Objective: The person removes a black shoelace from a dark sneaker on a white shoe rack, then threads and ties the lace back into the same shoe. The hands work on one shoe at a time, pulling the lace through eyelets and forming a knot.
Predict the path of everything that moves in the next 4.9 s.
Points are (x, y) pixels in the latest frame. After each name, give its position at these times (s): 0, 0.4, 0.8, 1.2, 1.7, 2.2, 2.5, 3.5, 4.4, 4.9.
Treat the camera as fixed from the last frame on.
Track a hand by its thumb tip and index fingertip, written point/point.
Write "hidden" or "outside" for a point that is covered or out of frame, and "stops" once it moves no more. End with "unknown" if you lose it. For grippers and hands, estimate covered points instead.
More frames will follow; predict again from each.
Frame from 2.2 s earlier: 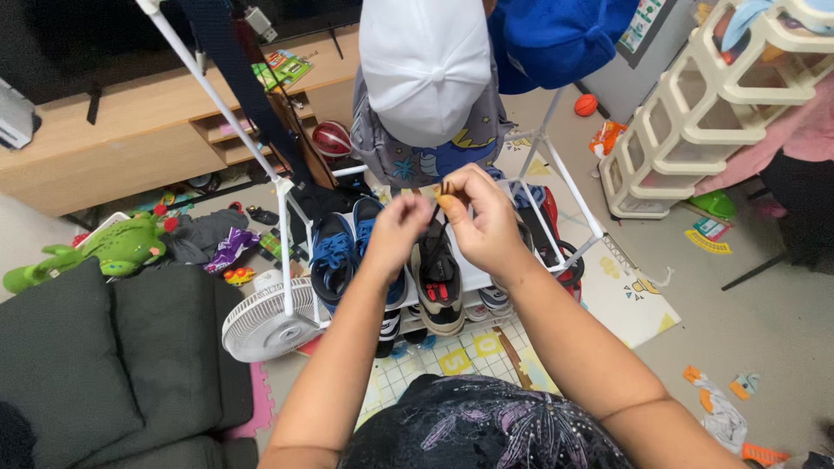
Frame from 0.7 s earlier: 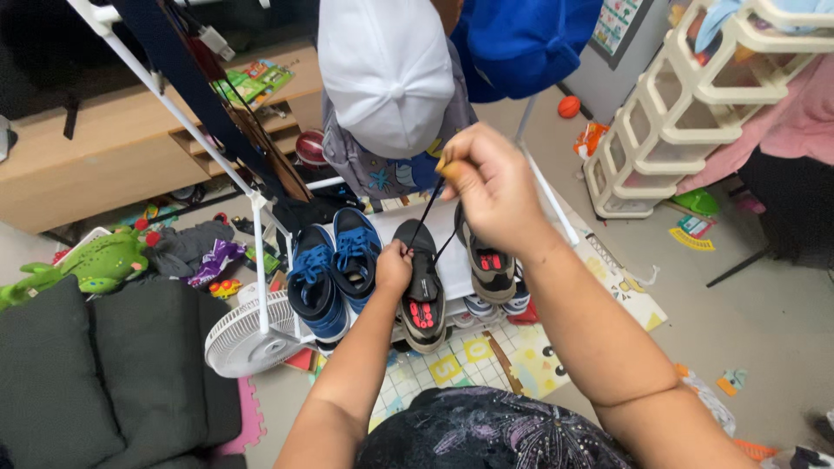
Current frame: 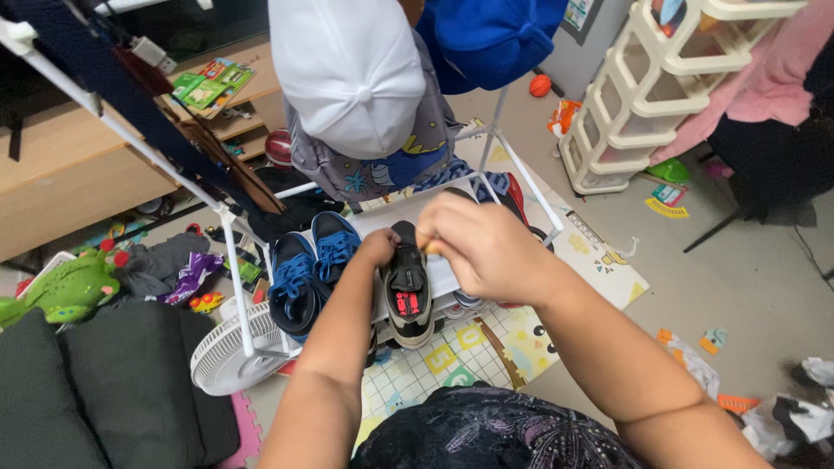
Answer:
dark grey and beige sneaker: (408, 284) (400, 289) (399, 289) (400, 288) (402, 292) (419, 282) (412, 280) (412, 277) (404, 262) (404, 263)
black shoelace: (420, 254) (405, 262) (395, 276) (374, 268) (394, 261) (432, 226) (432, 238) (429, 252) (412, 250) (412, 258)
left hand: (395, 241)/(399, 240) (400, 247)/(401, 250) (400, 245)/(397, 241) (394, 248)/(395, 246) (407, 267)/(385, 244) (397, 276)/(393, 267) (392, 277)/(376, 262) (405, 263)/(389, 251) (410, 286)/(416, 269) (410, 286)/(412, 268)
right hand: (434, 248)/(428, 240) (439, 283)/(428, 276) (428, 297)/(424, 294) (405, 266)/(399, 268) (422, 252)/(416, 254) (441, 202)/(438, 203) (448, 207)/(444, 207) (447, 247)/(444, 247) (417, 244)/(419, 240) (420, 255)/(421, 258)

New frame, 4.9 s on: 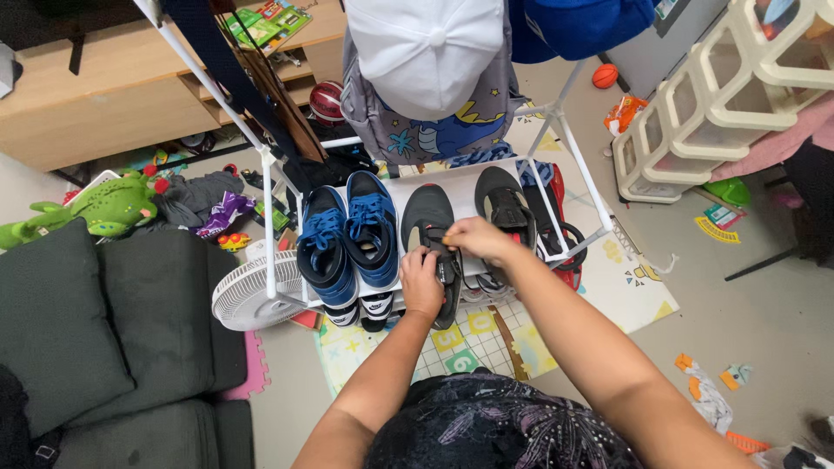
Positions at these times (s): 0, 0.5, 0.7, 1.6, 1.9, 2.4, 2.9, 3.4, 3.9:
black shoelace: (439, 242) (467, 233) (469, 235) (437, 243) (433, 240) (432, 241) (431, 242) (433, 243) (431, 251)
right hand: (448, 241)/(448, 245) (555, 196)/(546, 191) (513, 225)/(515, 217) (440, 234)/(436, 232) stops

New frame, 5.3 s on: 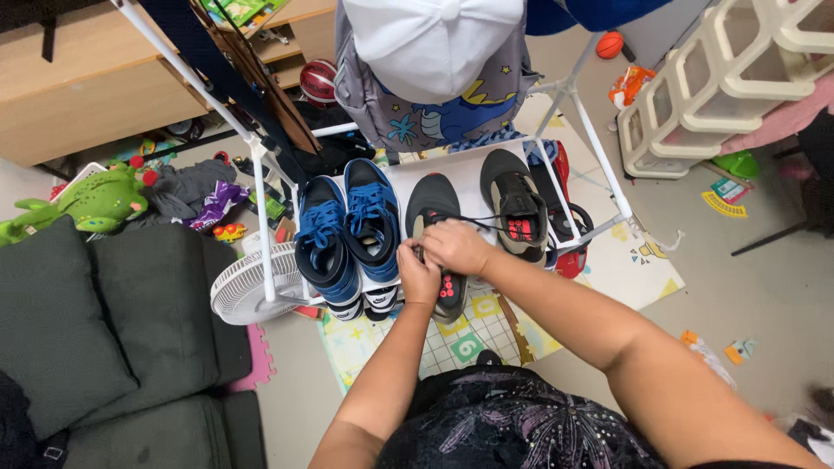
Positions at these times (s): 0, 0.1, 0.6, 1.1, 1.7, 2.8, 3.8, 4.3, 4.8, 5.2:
dark grey and beige sneaker: (438, 245) (438, 236) (432, 244) (427, 251) (429, 254) (433, 258) stops
black shoelace: (459, 220) (462, 221) (420, 259) (406, 249) (428, 225) (436, 240) stops
left hand: (428, 250)/(417, 243) (431, 247)/(419, 239) (409, 231)/(414, 227) (359, 241)/(374, 239) (407, 252)/(404, 234) (432, 268)/(422, 262) (432, 266)/(426, 267) (423, 255)/(430, 268) (437, 252)/(440, 262) (433, 255)/(437, 257)
right hand: (427, 252)/(427, 245) (422, 272)/(421, 261) (438, 303)/(433, 292) (453, 251)/(450, 230) (451, 256)/(452, 236) (440, 251)/(442, 246) (438, 246)/(446, 244) (447, 235)/(446, 234) stops

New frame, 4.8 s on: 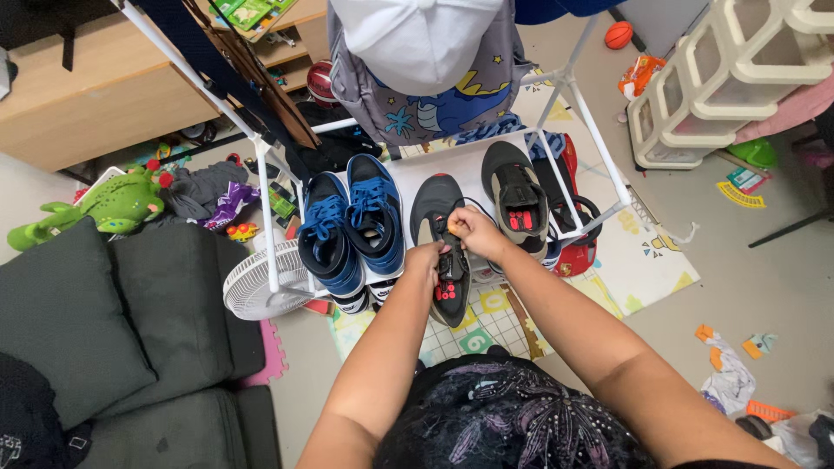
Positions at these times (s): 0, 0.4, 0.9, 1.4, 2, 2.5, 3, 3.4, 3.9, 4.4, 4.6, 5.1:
black shoelace: (447, 228) (446, 229) (441, 230) (444, 224) (439, 224) (440, 224) (434, 228) (445, 232) (454, 206) (466, 203) (475, 208) (412, 193)
left hand: (443, 240)/(446, 249) (439, 243)/(443, 245) (439, 249)/(432, 259) (435, 245)/(431, 248) (431, 246)/(432, 242) (425, 242)/(429, 247) (429, 244)/(425, 244) (436, 244)/(422, 240) (430, 226)/(421, 222) (441, 207)/(442, 182) (472, 199)/(470, 210) (390, 135)/(400, 141)
right hand: (450, 228)/(452, 230) (455, 225)/(453, 225) (439, 235)/(449, 233) (450, 230)/(453, 228) (441, 230)/(442, 226) (457, 219)/(448, 213) (441, 223)/(443, 219) (462, 239)/(467, 250) (477, 204)/(477, 219) (489, 203)/(485, 218) (488, 203)/(483, 218) (525, 200)/(517, 200)

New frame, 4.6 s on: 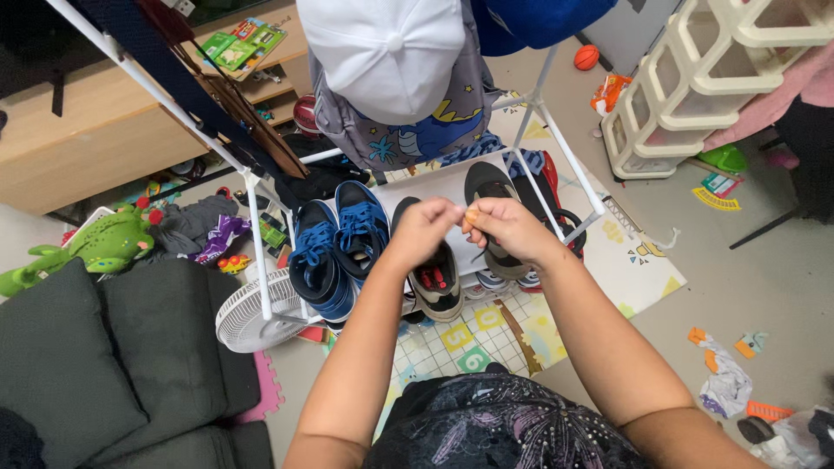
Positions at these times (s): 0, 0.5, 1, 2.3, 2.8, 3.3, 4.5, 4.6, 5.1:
dark grey and beige sneaker: (429, 263) (429, 263) (439, 245) (449, 239) stops
black shoelace: (460, 221) (401, 212) (485, 158) (448, 234) (448, 235) (451, 242) (458, 241) stops
left hand: (457, 214)/(456, 225) (377, 160)/(387, 165) (474, 261)/(442, 246) (466, 292)/(457, 277) (466, 291)/(460, 281) (464, 293)/(456, 282) (454, 254)/(453, 252) (458, 255)/(454, 254) (460, 245)/(458, 250)
right hand: (472, 216)/(468, 230) (506, 211)/(499, 212) (542, 102)/(528, 92) (458, 233)/(458, 228) (456, 235)/(456, 231) (459, 239)/(462, 237) stops

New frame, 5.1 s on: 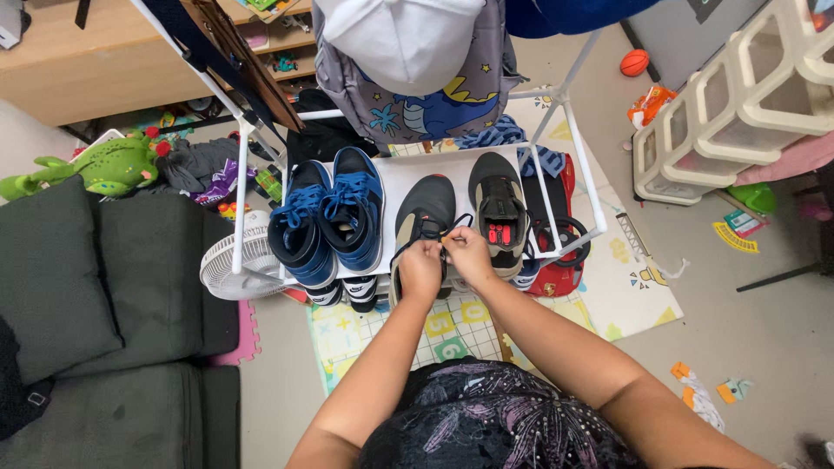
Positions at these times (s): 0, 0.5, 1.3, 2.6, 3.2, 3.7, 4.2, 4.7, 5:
dark grey and beige sneaker: (421, 232) (429, 239) (422, 244) (415, 251) (416, 250) (409, 242) (397, 236) (399, 246) (397, 246)
black shoelace: (439, 237) (439, 239) (452, 221) (437, 226) (421, 241) (412, 239) (389, 271) (391, 274) (375, 298)
left hand: (437, 244)/(435, 248) (442, 237)/(438, 242) (432, 239)/(419, 234) (421, 247)/(412, 255) (411, 264)/(408, 270) (401, 261)/(408, 253) (402, 237)/(416, 246) (413, 236)/(411, 223) (407, 235)/(413, 229)
right hand: (445, 240)/(445, 241) (443, 254)/(445, 233) (431, 261)/(431, 239) (434, 251)/(431, 245) (434, 239)/(436, 231) (416, 261)/(410, 259) (372, 291)/(361, 286) (382, 300)/(371, 301) (360, 314)/(348, 303)

